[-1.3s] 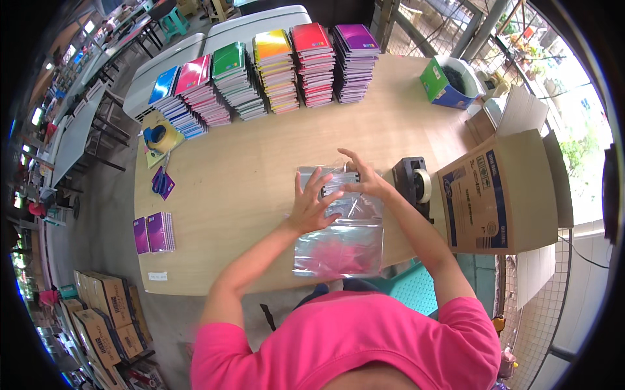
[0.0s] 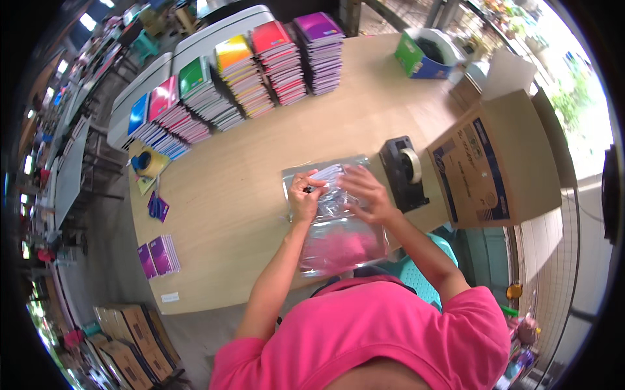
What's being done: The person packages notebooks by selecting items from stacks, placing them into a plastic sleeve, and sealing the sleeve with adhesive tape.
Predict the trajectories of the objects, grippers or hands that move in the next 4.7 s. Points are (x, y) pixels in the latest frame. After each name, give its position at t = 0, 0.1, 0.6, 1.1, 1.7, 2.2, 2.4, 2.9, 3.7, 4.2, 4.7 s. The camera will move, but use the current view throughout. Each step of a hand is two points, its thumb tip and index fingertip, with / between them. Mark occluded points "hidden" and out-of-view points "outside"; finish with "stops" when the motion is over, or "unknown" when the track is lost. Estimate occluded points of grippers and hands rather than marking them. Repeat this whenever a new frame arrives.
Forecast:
bundle of spiral notebooks in clear plastic sleeve: (327, 185) (329, 187) (328, 187) (332, 188) (341, 181) (320, 187) (319, 186) (316, 183) (319, 182) stops
left hand: (325, 188)/(322, 183) (323, 191)/(321, 186) (324, 188)/(321, 186) (328, 189)/(327, 193) (326, 194)/(303, 144) (299, 197)/(297, 160) (304, 200)/(279, 153) (328, 198)/(291, 180) (320, 212)/(319, 186) (312, 221)/(330, 180) (307, 225)/(333, 193)
right hand: (353, 194)/(348, 179) (397, 182)/(399, 170) (419, 211)/(417, 214) (340, 187)/(371, 161) (334, 207)/(332, 193) (346, 187)/(335, 165) (355, 165)/(359, 139) (335, 198)/(335, 151) (349, 170)/(341, 174) (341, 167)/(337, 168) (324, 178)/(321, 176)

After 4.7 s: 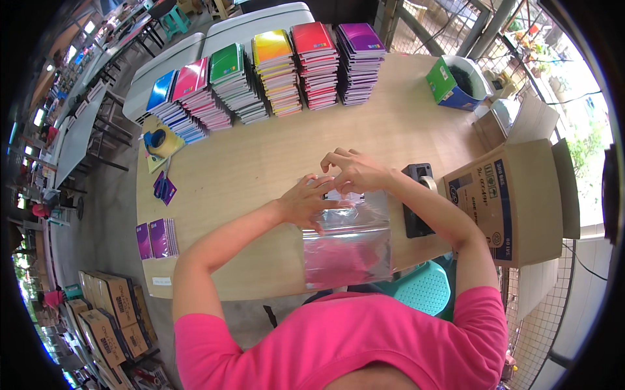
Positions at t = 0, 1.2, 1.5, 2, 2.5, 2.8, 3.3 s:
left hand: (319, 235)/(351, 208) (343, 204)/(339, 198) (344, 196)/(337, 190) (340, 197)/(339, 184) (340, 191)/(340, 185) (337, 191)/(337, 189) (342, 197)/(346, 198)
right hand: (345, 192)/(343, 190) (339, 189)/(339, 157) (352, 174)/(351, 151) (350, 205)/(345, 198) (434, 214)/(433, 219) (429, 238)/(426, 241) (358, 197)/(392, 175)

